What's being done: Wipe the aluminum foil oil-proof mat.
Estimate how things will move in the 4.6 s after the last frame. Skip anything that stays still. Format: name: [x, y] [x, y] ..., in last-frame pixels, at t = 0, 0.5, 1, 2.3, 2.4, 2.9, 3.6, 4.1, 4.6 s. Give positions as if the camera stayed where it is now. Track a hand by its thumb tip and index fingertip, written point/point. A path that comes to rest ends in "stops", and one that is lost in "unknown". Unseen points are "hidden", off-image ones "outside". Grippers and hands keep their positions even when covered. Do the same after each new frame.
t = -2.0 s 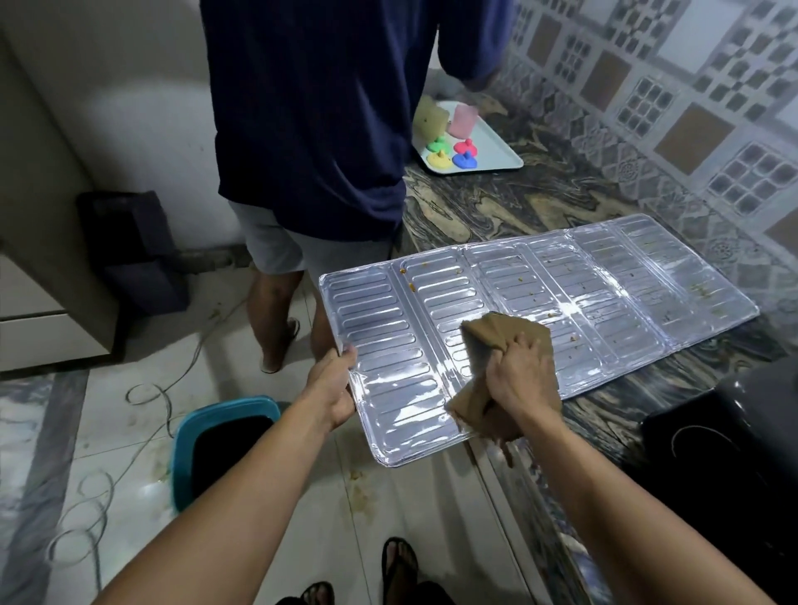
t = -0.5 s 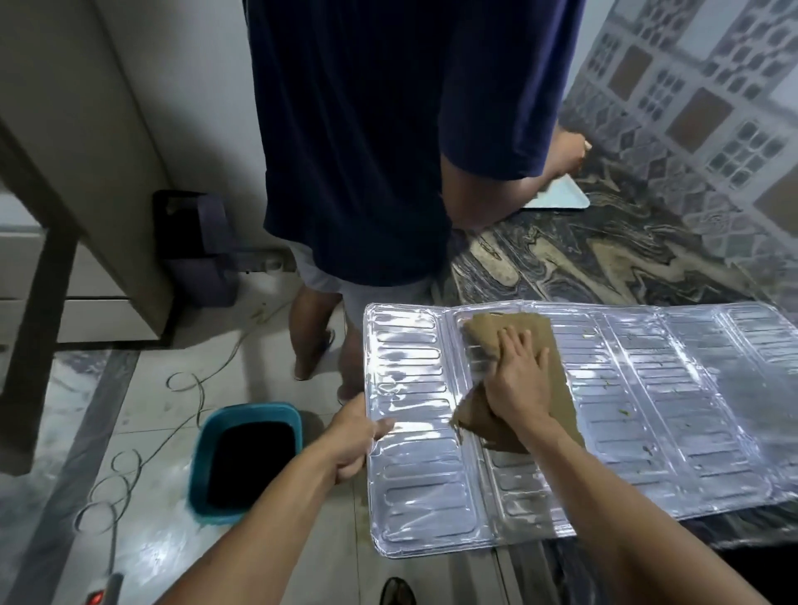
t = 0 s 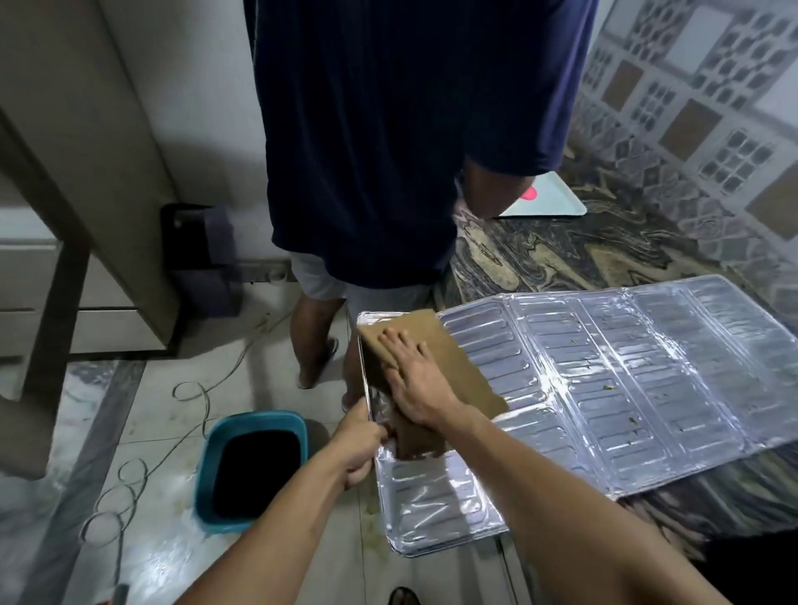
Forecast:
silver aluminum foil mat: [586, 389] [591, 384] [593, 407] [571, 382] [579, 388] [583, 381] [584, 403] [613, 403] [615, 399]
brown cloth: [430, 374] [429, 376] [555, 354] [571, 425] [582, 428] [599, 427] [592, 383] [556, 359] [547, 337]
left hand: [394, 438]/[405, 403] [395, 427]/[404, 393] [358, 408]/[363, 398] [495, 417]/[498, 364] [497, 414]/[497, 363] [528, 434]/[505, 367] [532, 443]/[501, 357] stops
right hand: [388, 370]/[382, 337] [408, 377]/[375, 348] [583, 330]/[560, 310] [530, 424]/[522, 392] [548, 422]/[542, 394] [555, 423]/[553, 389] [558, 379]/[552, 354] [522, 360]/[514, 335] [508, 339]/[504, 312]

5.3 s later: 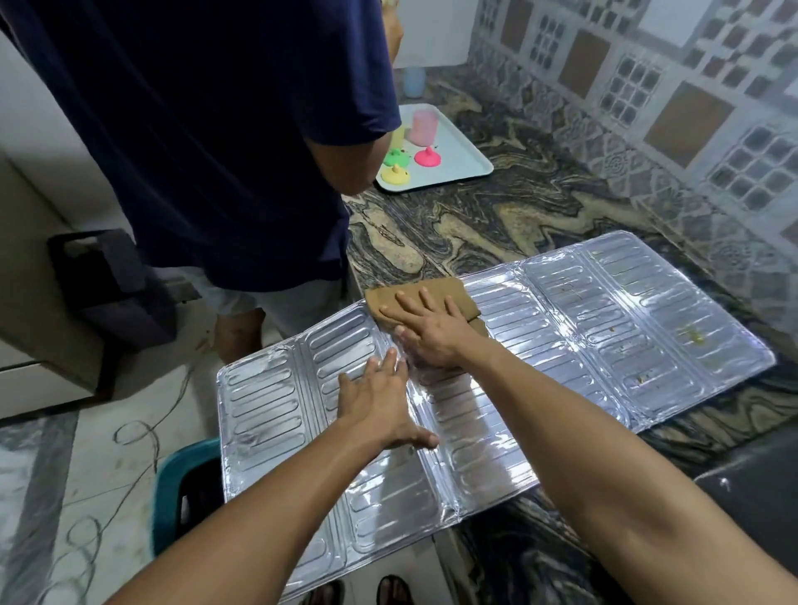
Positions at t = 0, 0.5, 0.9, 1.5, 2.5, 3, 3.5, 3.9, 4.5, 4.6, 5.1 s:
silver aluminum foil mat: [505, 374] [484, 380] [468, 398] [425, 403] [424, 409] [430, 407] [424, 408] [428, 408] [426, 400] [423, 403] [419, 406]
brown cloth: [424, 312] [567, 326] [550, 380] [599, 402] [539, 332] [520, 304] [520, 294] [552, 286] [606, 320] [599, 320] [492, 305]
left hand: [439, 440]/[403, 351] [441, 440]/[401, 349] [451, 413]/[410, 329] [437, 449]/[425, 337] [463, 396]/[460, 306] [466, 393]/[460, 306] [466, 391]/[461, 305] [467, 393]/[461, 305] [469, 390]/[460, 302] [467, 389]/[459, 302] [469, 392]/[457, 314]
right hand: [398, 325]/[385, 304] [529, 312]/[540, 293] [500, 361]/[520, 336] [555, 372]/[589, 358] [497, 321]/[509, 297] [485, 301]/[488, 278] [483, 290]/[488, 270] [522, 278]/[528, 260] [625, 278]/[636, 280] [622, 262]/[621, 265] [544, 271]/[545, 251]

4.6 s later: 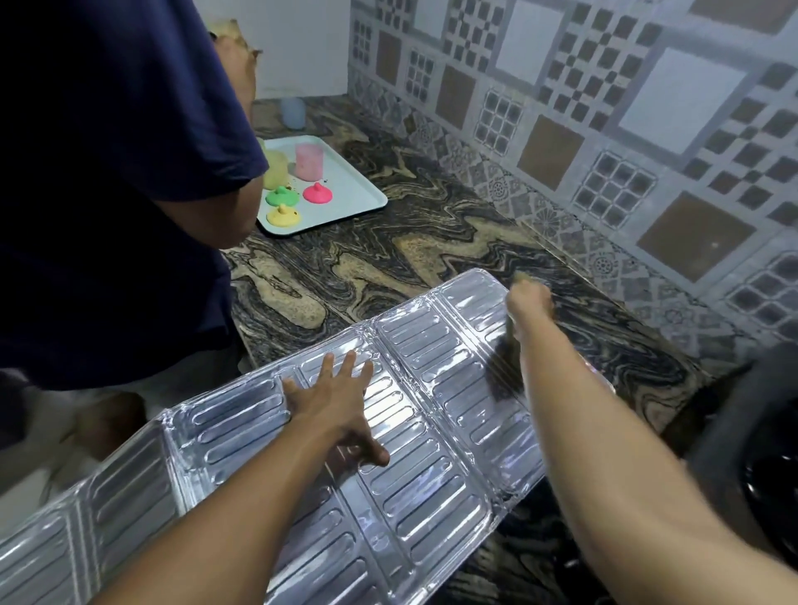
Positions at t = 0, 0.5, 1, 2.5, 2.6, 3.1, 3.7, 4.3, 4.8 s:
silver aluminum foil mat: [343, 486] [340, 492] [335, 480] [261, 477] [265, 479] [257, 486] [280, 481] [280, 499] [259, 503]
brown cloth: [509, 349] [403, 359] [446, 327] [496, 386] [496, 393] [493, 403] [510, 420] [506, 518] [506, 518]
left hand: [391, 459]/[369, 355] [393, 464]/[369, 368] [392, 458]/[370, 355] [376, 461]/[344, 358] [375, 462]/[345, 358] [371, 465]/[347, 358] [385, 446]/[344, 354] [310, 375]/[304, 347] [179, 402]/[186, 392]
right hand: [519, 290]/[518, 290] [449, 314]/[447, 290] [426, 323]/[433, 297] [467, 374]/[505, 360] [468, 380]/[507, 368] [463, 384]/[504, 370] [519, 442]/[531, 417] [408, 456]/[419, 421] [329, 440]/[333, 399]

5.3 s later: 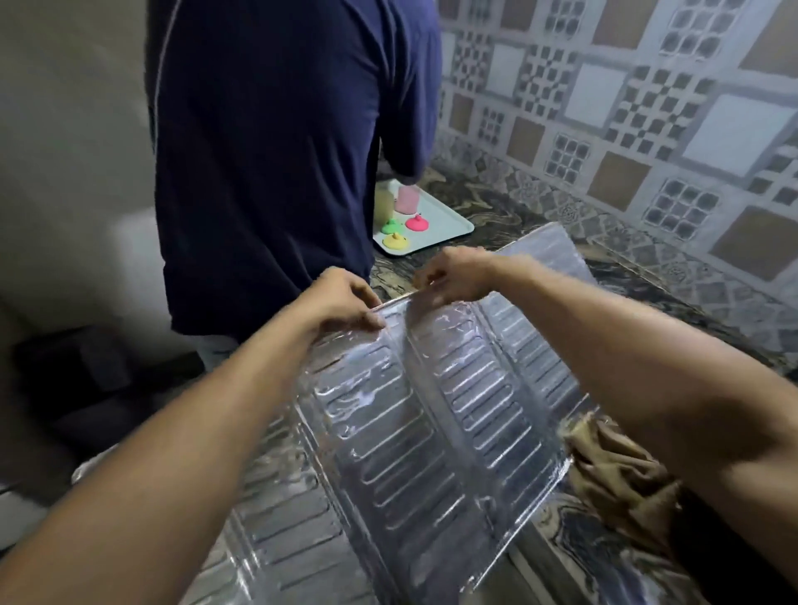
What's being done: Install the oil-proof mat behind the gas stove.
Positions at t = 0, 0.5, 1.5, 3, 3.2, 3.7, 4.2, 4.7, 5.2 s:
silver aluminum foil mat: [424, 418] [502, 301] outside outside outside outside outside outside outside
left hand: [388, 327]/[380, 313] [340, 294]/[316, 286] outside outside outside outside outside outside outside
right hand: [426, 306]/[426, 300] [578, 185]/[570, 182] outside outside outside outside outside outside outside

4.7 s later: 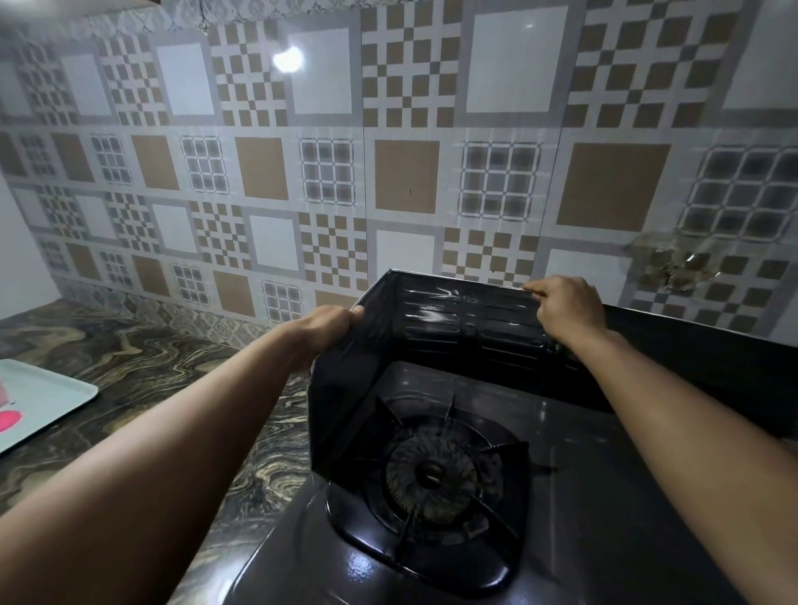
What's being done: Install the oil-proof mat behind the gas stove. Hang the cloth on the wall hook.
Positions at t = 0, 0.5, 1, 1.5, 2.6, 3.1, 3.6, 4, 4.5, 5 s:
brown cloth: outside outside outside outside outside outside [187, 544] [319, 451] [511, 365] [606, 371]
left hand: [365, 311]/[368, 340] [369, 316]/[380, 343] [346, 382]/[356, 373] [330, 408]/[331, 389] outside [80, 577]/outside [81, 546]/[71, 562] [214, 396]/[203, 452] [621, 297]/[567, 321] [734, 286]/[648, 320]
right hand: [551, 299]/[525, 285] [549, 306]/[530, 282] [558, 309]/[536, 289] [536, 316]/[537, 277] outside outside [244, 540]/[190, 571] [426, 430]/[375, 477] [574, 393]/[600, 317] [759, 307]/[717, 318]

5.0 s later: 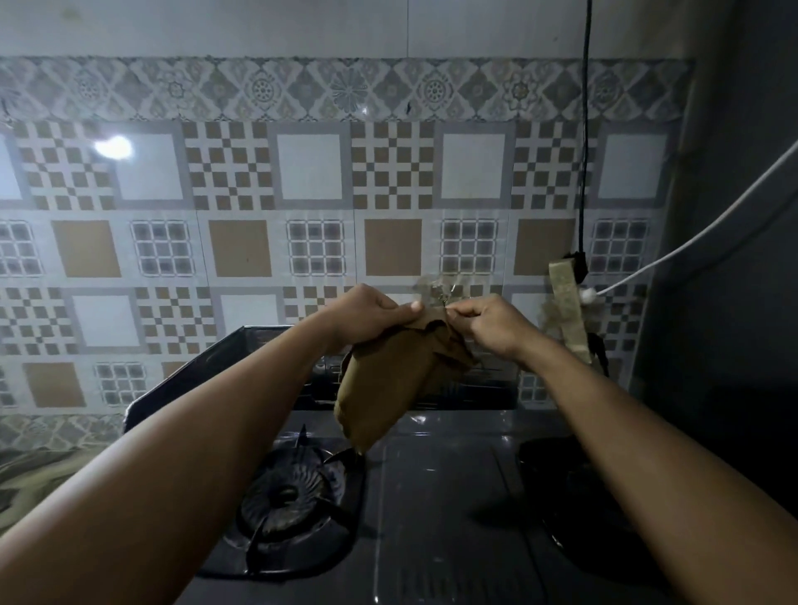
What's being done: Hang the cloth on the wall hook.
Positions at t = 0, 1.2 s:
brown cloth: [397, 372] [418, 353]
left hand: [423, 302]/[384, 328] [372, 282]/[371, 298]
right hand: [446, 312]/[434, 322] [455, 318]/[455, 305]

